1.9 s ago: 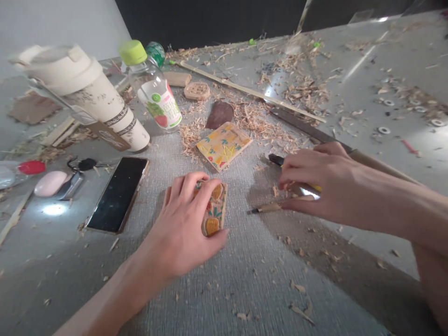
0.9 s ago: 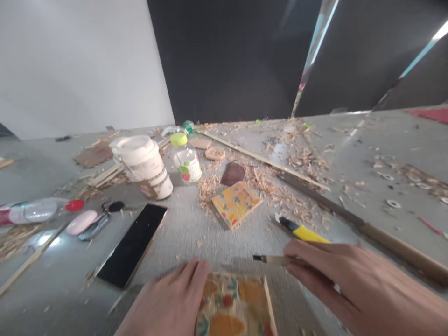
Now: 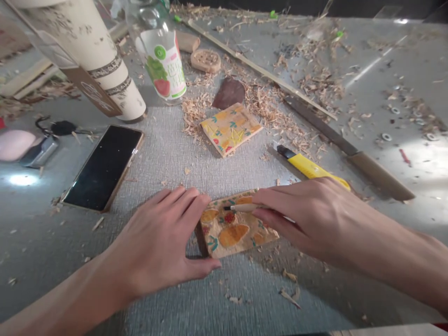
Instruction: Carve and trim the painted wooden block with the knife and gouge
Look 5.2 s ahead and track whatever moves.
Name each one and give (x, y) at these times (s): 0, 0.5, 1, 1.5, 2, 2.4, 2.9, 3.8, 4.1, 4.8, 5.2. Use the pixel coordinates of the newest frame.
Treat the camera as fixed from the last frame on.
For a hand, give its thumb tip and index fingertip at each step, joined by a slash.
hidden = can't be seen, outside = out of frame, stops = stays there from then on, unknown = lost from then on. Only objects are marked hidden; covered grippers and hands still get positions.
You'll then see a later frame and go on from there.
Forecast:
wooden block painted with carrots and berries: (238, 225) (237, 225) (235, 224) (237, 223) (235, 224) (233, 223) (234, 225) (242, 230) (241, 228) (250, 227) (249, 225)
small wooden-handled gouge: (252, 207) (250, 211) (250, 213) (249, 208) (248, 208) (248, 211) (246, 207) (241, 214) (253, 205) (285, 171) (274, 187)
left hand: (211, 251)/(207, 211) (209, 245)/(210, 222) (210, 241)/(212, 219) (204, 242)/(211, 214) (203, 245)/(221, 205) (209, 242)/(221, 213) (210, 243)/(218, 216) (217, 253)/(225, 211) (220, 261)/(226, 200) (227, 213)/(228, 226) (210, 204)/(213, 217)
right hand: (258, 209)/(260, 214) (257, 209)/(269, 224) (252, 206)/(266, 221) (254, 204)/(271, 220) (252, 204)/(270, 221) (252, 205)/(270, 226) (245, 203)/(270, 221) (244, 202)/(243, 202) (262, 200)/(261, 203) (289, 171)/(289, 175) (280, 186)/(279, 190)

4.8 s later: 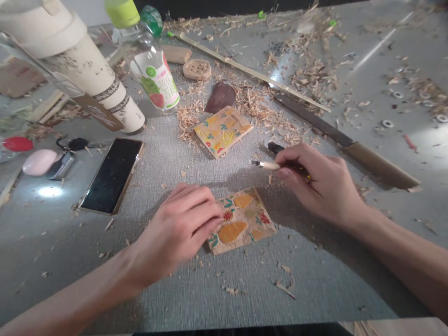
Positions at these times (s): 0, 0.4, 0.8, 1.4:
small wooden-handled gouge: (276, 167) (265, 183) stops
left hand: (218, 210)/(219, 221) (202, 202)/(205, 214) (209, 226)/(217, 225) (228, 237)/(228, 215)
right hand: (275, 167)/(276, 170) (267, 182)/(267, 185) stops

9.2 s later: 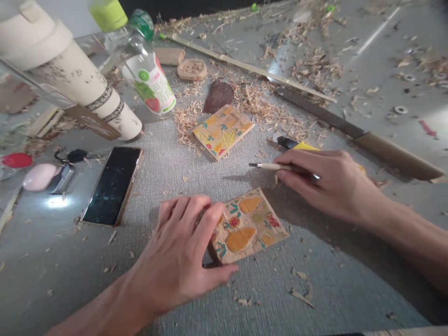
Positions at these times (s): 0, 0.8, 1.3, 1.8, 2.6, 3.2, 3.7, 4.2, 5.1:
wooden block painted with carrots and berries: (248, 226) (224, 210) (228, 215) (237, 200) (242, 200) (240, 203) (239, 205) (237, 198) (241, 203)
small wooden-handled gouge: (280, 167) (275, 191) hidden hidden hidden hidden hidden hidden hidden
yellow utility knife: (310, 148) (313, 153) (277, 209) (286, 209) (285, 208) (277, 206) (275, 202) (290, 205) (279, 208)
left hand: (227, 252)/(225, 212) (216, 235)/(200, 185) (241, 238)/(204, 188) (259, 219)/(215, 185) (265, 212)/(216, 184) (257, 204)/(215, 185) (253, 200)/(216, 185) (256, 211)/(215, 183) (262, 211)/(217, 183)
right hand: (278, 171)/(272, 173) (296, 150)/(294, 144) (267, 209)/(253, 196) (274, 211)/(274, 211) (280, 209)/(277, 212) (273, 204)/(271, 209) (272, 202)/(271, 207) (284, 206)/(279, 206) (275, 208)/(275, 213)

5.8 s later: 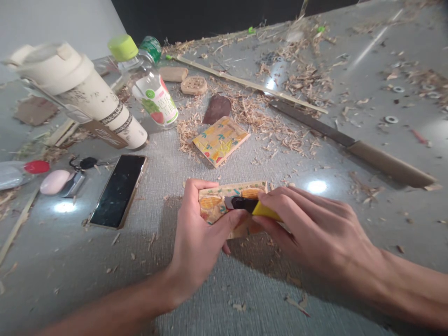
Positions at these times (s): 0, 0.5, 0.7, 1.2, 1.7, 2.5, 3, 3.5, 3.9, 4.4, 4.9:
left hand: (248, 209)/(213, 191) (255, 218)/(213, 189) (255, 221)/(213, 189) (255, 219)/(214, 192) (251, 215)/(213, 193) (254, 220)/(213, 191) (254, 219)/(215, 191) (248, 212)/(213, 192) (253, 218)/(215, 191) (246, 210)/(212, 192) (249, 213)/(215, 189)

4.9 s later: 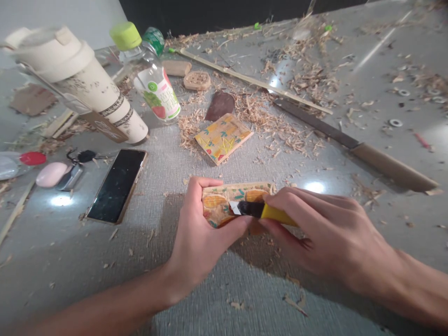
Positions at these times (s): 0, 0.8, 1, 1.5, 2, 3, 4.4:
yellow utility knife: (274, 214) (283, 206) (284, 204) (277, 216) (275, 215) (275, 218) (270, 215)
left hand: (251, 213)/(217, 187) (244, 207)/(216, 192) (233, 194)/(215, 190) (225, 206)/(212, 187) (254, 218)/(216, 185) (259, 219)/(217, 194) (247, 213)/(217, 193)
right hand: (268, 213)/(273, 220) (274, 204)/(275, 209) (276, 200)/(277, 203) (268, 215)/(267, 217) (267, 216)/(270, 221) (270, 218)/(273, 226) (268, 215)/(273, 225)

